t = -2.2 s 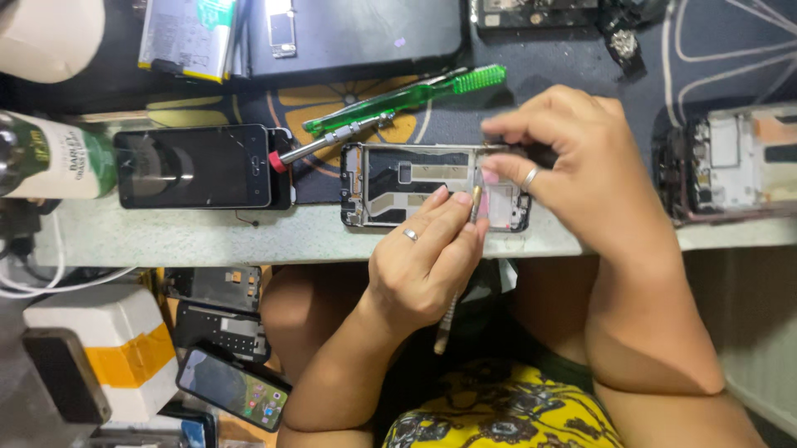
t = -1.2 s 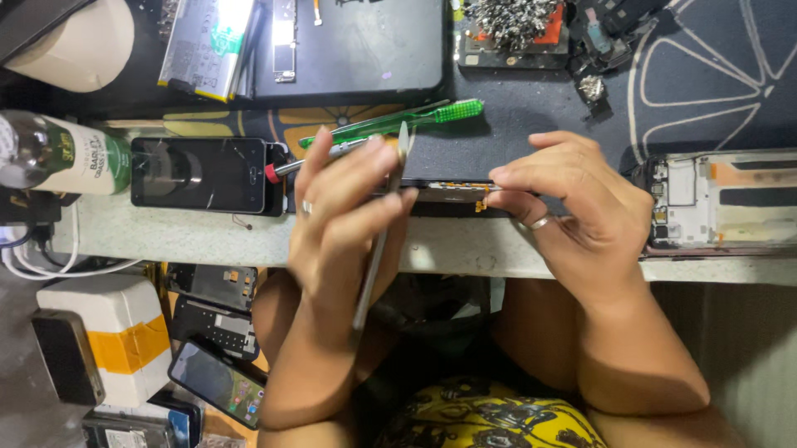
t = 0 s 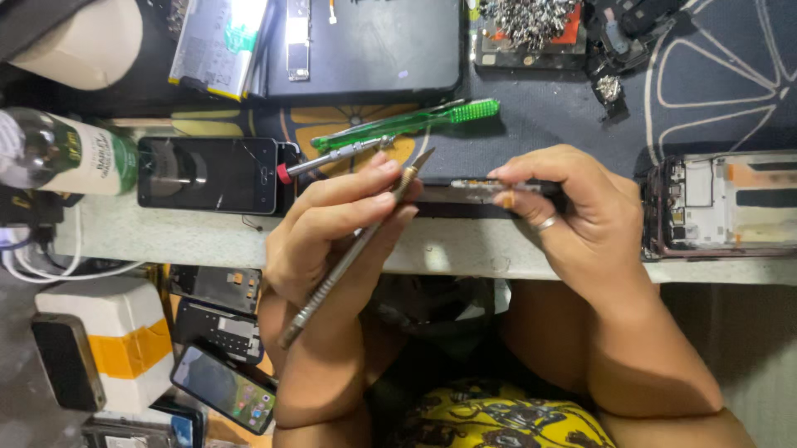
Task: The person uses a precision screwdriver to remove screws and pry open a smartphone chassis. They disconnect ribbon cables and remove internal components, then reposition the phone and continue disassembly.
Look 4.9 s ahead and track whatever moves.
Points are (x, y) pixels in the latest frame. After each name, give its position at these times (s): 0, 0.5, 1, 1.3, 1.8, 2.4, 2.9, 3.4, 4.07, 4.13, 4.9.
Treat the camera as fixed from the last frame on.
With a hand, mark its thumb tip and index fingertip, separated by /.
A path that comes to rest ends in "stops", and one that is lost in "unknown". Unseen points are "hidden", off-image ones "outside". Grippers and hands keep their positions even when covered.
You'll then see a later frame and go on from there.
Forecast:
black smartphone chassis with orange ribbon cable: (442, 194) (465, 190) (464, 191) (465, 191) (465, 196) (467, 200) (470, 201) (472, 201) (464, 195) stops
silver metal precision knife: (355, 249) (375, 223) (358, 236) (358, 238) (355, 238) (357, 243) (369, 252) (386, 279) (439, 294) (427, 293) (431, 300)
left hand: (414, 205)/(386, 200) (449, 207)/(370, 179) (448, 217)/(375, 209) (451, 219)/(377, 219) (451, 219)/(378, 219) (451, 222)/(379, 222) (464, 230)/(385, 237) (480, 234)/(403, 251) (478, 242)/(428, 276) (481, 243)/(420, 271) (480, 246)/(423, 277)
right hand: (503, 190)/(510, 172) (519, 194)/(518, 175) (514, 193)/(507, 177) (513, 194)/(506, 179) (515, 202)/(503, 185) (514, 205)/(504, 188) (515, 205)/(505, 190) (515, 205)/(503, 190) (513, 196)/(506, 184) (515, 198)/(507, 185) (521, 201)/(506, 186)

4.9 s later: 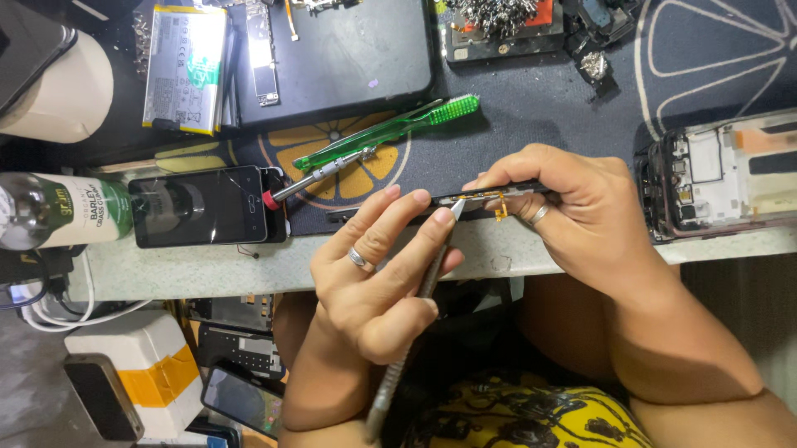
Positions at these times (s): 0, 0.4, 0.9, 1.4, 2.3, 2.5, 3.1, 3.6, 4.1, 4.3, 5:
silver metal precision knife: (417, 314) (402, 309) (406, 304) (406, 316) (421, 324) (422, 326) (393, 332) (360, 317) (373, 325) (392, 322) (403, 315)
left hand: (463, 251)/(406, 291) (460, 253)/(395, 288) (460, 256)/(398, 288) (463, 259)/(399, 295) (469, 258)/(411, 304) (466, 257)/(408, 305) (448, 252)/(395, 300) (444, 252)/(380, 282) (447, 248)/(386, 286) (451, 254)/(389, 294) (444, 270)/(393, 295)
right hand: (510, 194)/(491, 181) (509, 193)/(492, 182) (504, 196)/(492, 182) (504, 195)/(492, 183) (504, 196)/(495, 184) (504, 198)/(492, 186) (507, 204)/(490, 190) (500, 209)/(487, 194) (503, 208)/(486, 194) (510, 201)/(490, 188) (509, 202)/(487, 192)

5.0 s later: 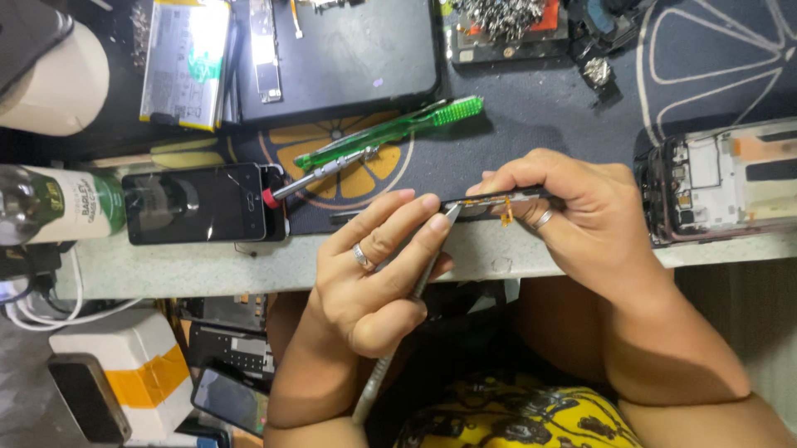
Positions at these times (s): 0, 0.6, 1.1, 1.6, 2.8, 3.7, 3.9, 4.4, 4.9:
black smartphone chassis with orange ribbon cable: (447, 207) (445, 206) (447, 205) (447, 203) (449, 201) (455, 207) (459, 209) (465, 208) (469, 208)
silver metal precision knife: (408, 309) (402, 307) (400, 306) (397, 304) (433, 311) (415, 317) (415, 314) (410, 316) (401, 304)
left hand: (450, 264)/(399, 288) (452, 258)/(401, 287) (458, 258)/(398, 288) (461, 253)/(389, 286) (458, 245)/(419, 290) (481, 256)/(425, 268) (483, 252)/(426, 261) (481, 254)/(427, 260) (486, 247)/(447, 253)
right hand: (514, 197)/(493, 187) (504, 197)/(493, 188) (506, 196)/(495, 184) (506, 193)/(498, 181) (505, 184)/(501, 175) (508, 199)/(494, 182) (510, 202)/(494, 184) (514, 205)/(496, 185) (527, 207)/(499, 186)

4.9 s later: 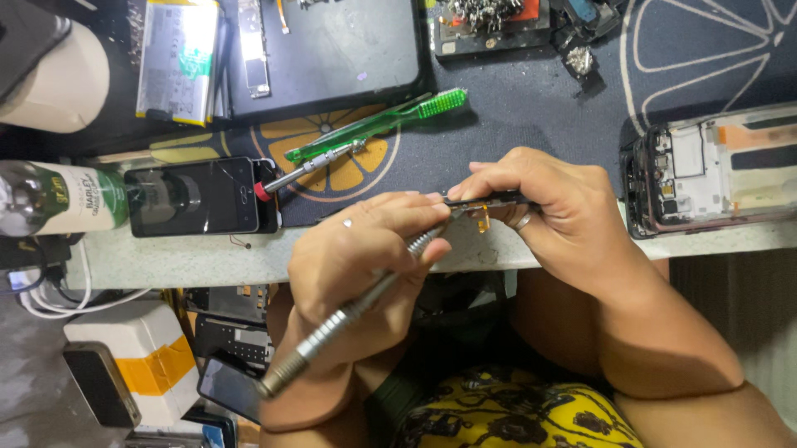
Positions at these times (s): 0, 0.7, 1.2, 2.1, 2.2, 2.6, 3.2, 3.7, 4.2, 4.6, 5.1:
silver metal precision knife: (366, 299) (398, 314) (377, 301) (409, 302) (410, 301) (389, 309) (397, 303) (388, 307) (414, 301) (393, 307) (416, 305)
left hand: (451, 243)/(409, 249) (444, 246)/(404, 273) (449, 244)/(406, 256) (438, 239)/(390, 285) (437, 238)/(390, 287) (442, 243)/(404, 262) (442, 248)/(403, 271) (450, 246)/(413, 260) (439, 244)/(399, 290) (444, 238)/(411, 259) (445, 244)/(401, 288)
right hand: (502, 203)/(470, 183) (493, 195)/(473, 182) (499, 193)/(474, 181) (491, 188)/(475, 180) (491, 188)/(475, 180) (489, 192)/(472, 182) (491, 190)/(474, 179) (487, 198)/(475, 181) (490, 190)/(475, 176) (495, 194)/(478, 180) (490, 196)/(477, 179)

